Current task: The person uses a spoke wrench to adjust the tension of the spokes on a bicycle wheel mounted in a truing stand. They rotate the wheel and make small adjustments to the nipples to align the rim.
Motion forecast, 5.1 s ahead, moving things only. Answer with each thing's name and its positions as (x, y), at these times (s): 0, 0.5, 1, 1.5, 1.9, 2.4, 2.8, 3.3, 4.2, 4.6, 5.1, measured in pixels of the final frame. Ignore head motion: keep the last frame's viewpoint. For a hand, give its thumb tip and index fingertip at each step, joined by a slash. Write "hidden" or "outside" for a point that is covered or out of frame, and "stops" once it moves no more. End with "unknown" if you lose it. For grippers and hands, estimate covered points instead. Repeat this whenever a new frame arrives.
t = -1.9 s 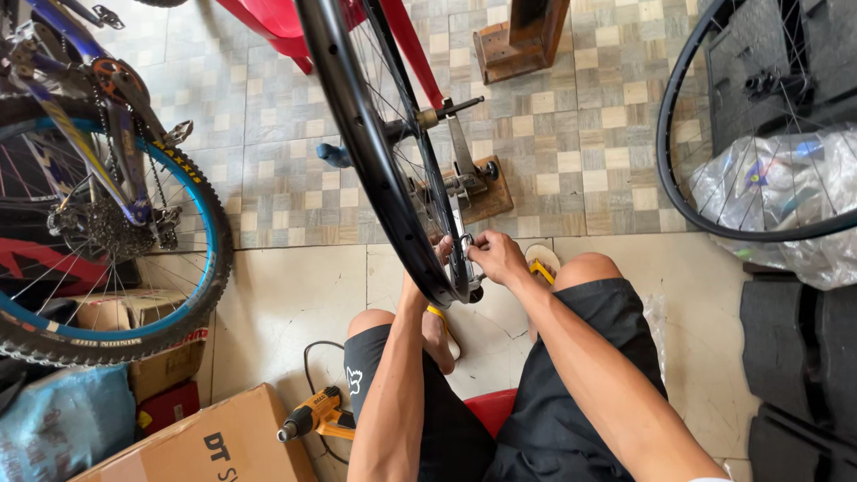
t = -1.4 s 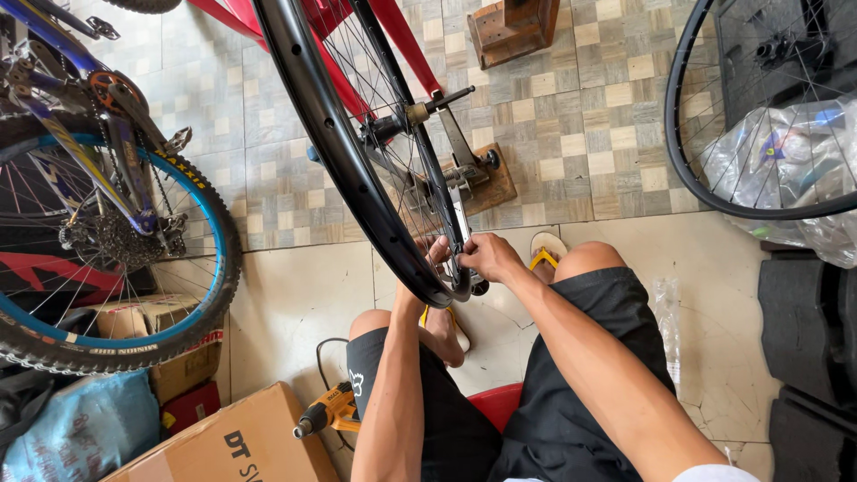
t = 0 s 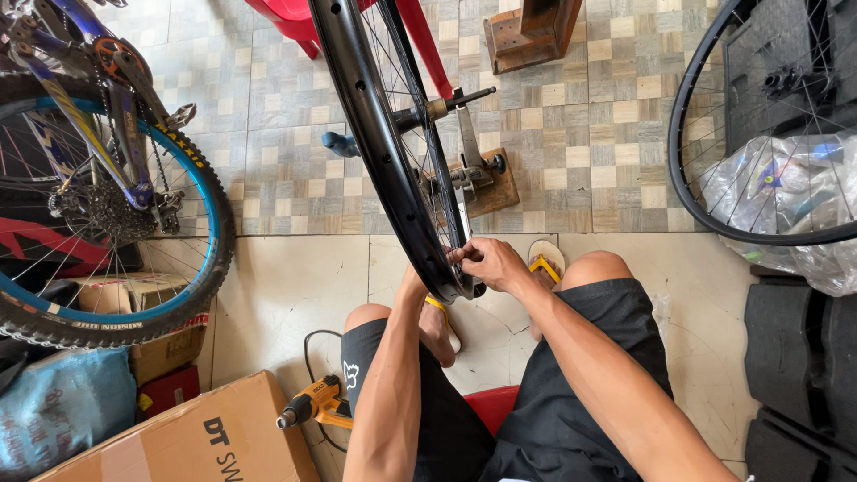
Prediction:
black bicycle wheel: (396, 127) (408, 128) (436, 127) (435, 133) (442, 130) (440, 131) (433, 130) (397, 132) (439, 130) (446, 123) (442, 123)
small black spoke wrench: (469, 254) (475, 253) hidden hidden hidden (495, 248) (493, 247) (472, 242) hidden hidden hidden
left hand: (460, 253)/(451, 259) (462, 253)/(452, 254) (450, 239)/(441, 226) (454, 246)/(445, 231) (458, 243)/(441, 229) (442, 234)/(451, 237) (443, 231)/(453, 234) (450, 246)/(444, 252) (456, 247)/(452, 248) (463, 249)/(455, 256) (464, 249)/(451, 262)
right hand: (462, 262)/(463, 257) (465, 260)/(466, 256) (469, 262)/(472, 252) (470, 252)/(476, 241) (476, 247)/(477, 238) (475, 250)/(480, 243) (478, 250)/(485, 245) (472, 250)/(480, 247) (467, 263)/(465, 253) stops

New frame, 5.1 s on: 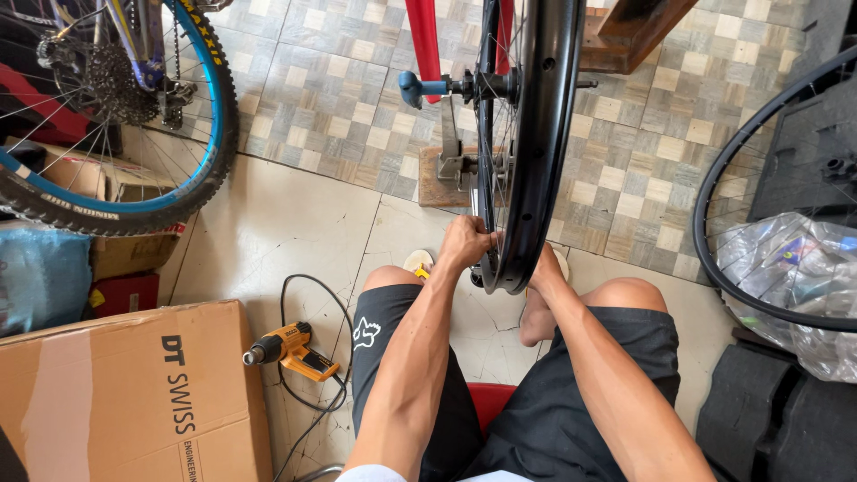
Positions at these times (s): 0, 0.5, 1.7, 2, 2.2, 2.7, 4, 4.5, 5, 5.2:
left hand: (502, 234)/(482, 242) (502, 230)/(487, 245) (493, 204)/(494, 205) (504, 213)/(490, 206) (503, 212)/(486, 201) (485, 204)/(485, 197) (477, 153)/(474, 146) (493, 179)/(485, 197) (475, 168)/(471, 171) (482, 189)/(477, 198)
right hand: (502, 252)/(502, 241) (486, 257)/(504, 241) (498, 243)/(498, 232) (523, 219)/(525, 212) (540, 212)/(540, 213) (543, 213)/(542, 209) (533, 226)/(540, 217) stops

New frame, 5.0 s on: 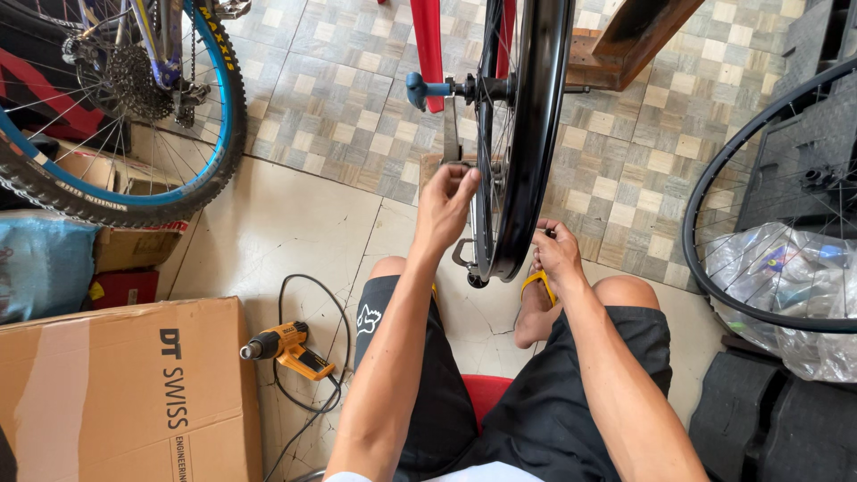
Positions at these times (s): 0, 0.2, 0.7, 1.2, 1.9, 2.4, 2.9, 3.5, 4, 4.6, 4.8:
small black spoke wrench: (550, 233) (549, 233) (550, 233) (549, 233) (548, 233) (548, 233) (548, 232) (555, 232) (563, 229) (586, 232) (589, 236)
left hand: (476, 170)/(471, 174) (482, 192)/(476, 202) (474, 145)/(478, 150) (490, 165)/(500, 180) (478, 178)/(479, 184) (464, 170)/(464, 171) (465, 138)/(471, 133) (457, 241)/(454, 225) (454, 258)/(458, 247) (463, 271)/(462, 259) (460, 289)/(461, 278)
right hand: (530, 233)/(535, 225) (529, 232)/(534, 225) (531, 234)/(535, 224) (529, 233)/(534, 225) (530, 234)/(533, 226) (528, 233)/(532, 225) (530, 234)/(532, 222) (538, 231)/(539, 224) (546, 231)/(547, 222) (569, 234)/(570, 225) (571, 236)/(573, 227)

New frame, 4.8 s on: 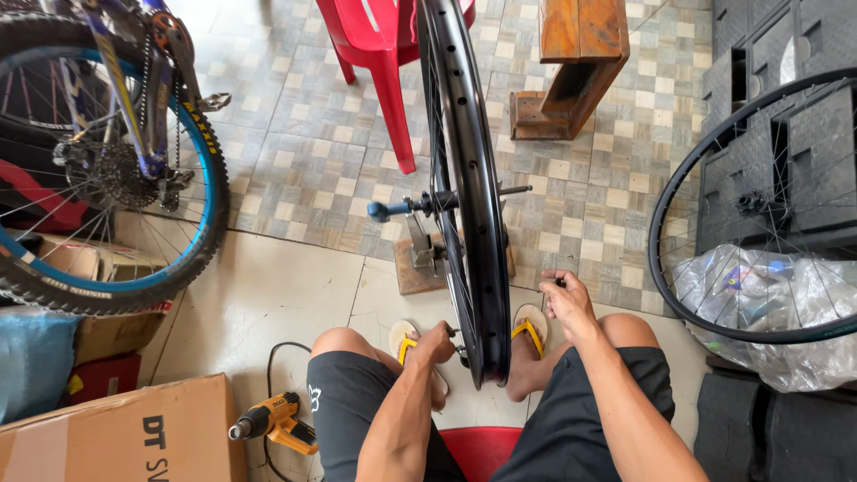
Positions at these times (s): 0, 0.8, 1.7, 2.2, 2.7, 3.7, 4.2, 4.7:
small black spoke wrench: (560, 283) (552, 303) hidden hidden hidden hidden hidden hidden
left hand: (448, 344)/(448, 332) (441, 320)/(435, 307) (335, 453)/(304, 416) (325, 453)/(286, 418) (336, 424)/(295, 391) (345, 416)/(307, 378) stops
right hand: (543, 285)/(543, 275) (535, 306)/(534, 295) (499, 279)/(494, 294) (497, 255)/(510, 291) (488, 271)/(482, 266) (486, 261)/(491, 282) (481, 263)/(488, 285) (488, 272)/(487, 268)

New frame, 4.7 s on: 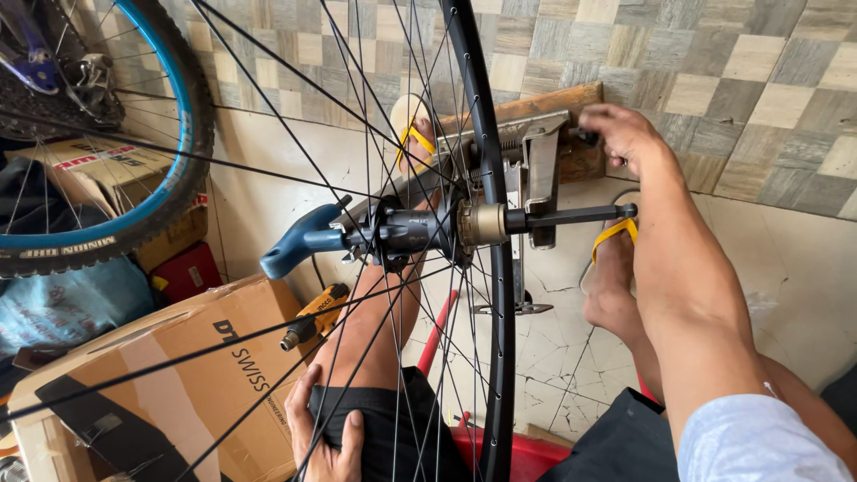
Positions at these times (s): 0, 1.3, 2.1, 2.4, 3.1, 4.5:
black bicycle wheel: (411, 232) (411, 232) (411, 232) (479, 98) (478, 92) (458, 144)
small black spoke wrench: hidden hidden (621, 282) (601, 273) (594, 277) (584, 279)
left hand: (357, 407)/(308, 370) (376, 358)/(332, 321) (444, 318)/(404, 284) (461, 285)/(453, 253) (465, 257)/(475, 250) (409, 282)/(439, 269)
right hand: (584, 126)/(584, 112) (592, 136)/(613, 145) (591, 299)/(594, 265) (603, 287)/(586, 263) (579, 285)/(578, 264) (572, 289)/(569, 268)

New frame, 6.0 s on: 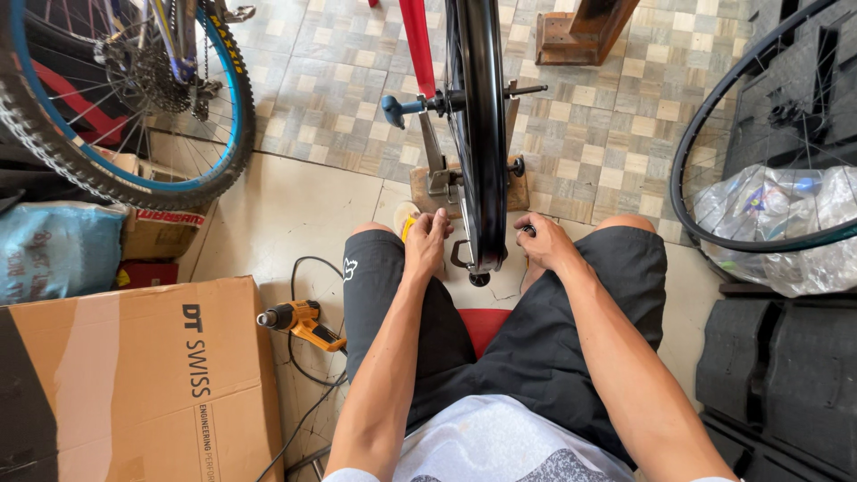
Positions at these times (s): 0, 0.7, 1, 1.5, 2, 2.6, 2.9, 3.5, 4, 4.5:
black bicycle wheel: (477, 107) (442, 107) (433, 113) (444, 108) (458, 98) (448, 104) (453, 103) (441, 111) (452, 108) (451, 108)
small black spoke wrench: (528, 229) (518, 220) (514, 216) (507, 223) (506, 229) (500, 231) (490, 238) (490, 245) stops
left hand: (443, 208)/(446, 223) (445, 229)/(447, 221) (431, 229)/(437, 229) (459, 219)/(441, 209) (439, 193)/(451, 192) (461, 218)/(440, 201) (468, 205)/(445, 185) (471, 237)/(469, 235) (475, 236)/(473, 237) (479, 246)/(460, 257)
right hand: (519, 234)/(518, 225) (520, 225)/(522, 203) (513, 219)/(517, 216) (506, 229)/(513, 227) (505, 235)/(512, 234) (500, 234)/(507, 237) (489, 246)/(497, 246) (481, 255)/(489, 255) stops

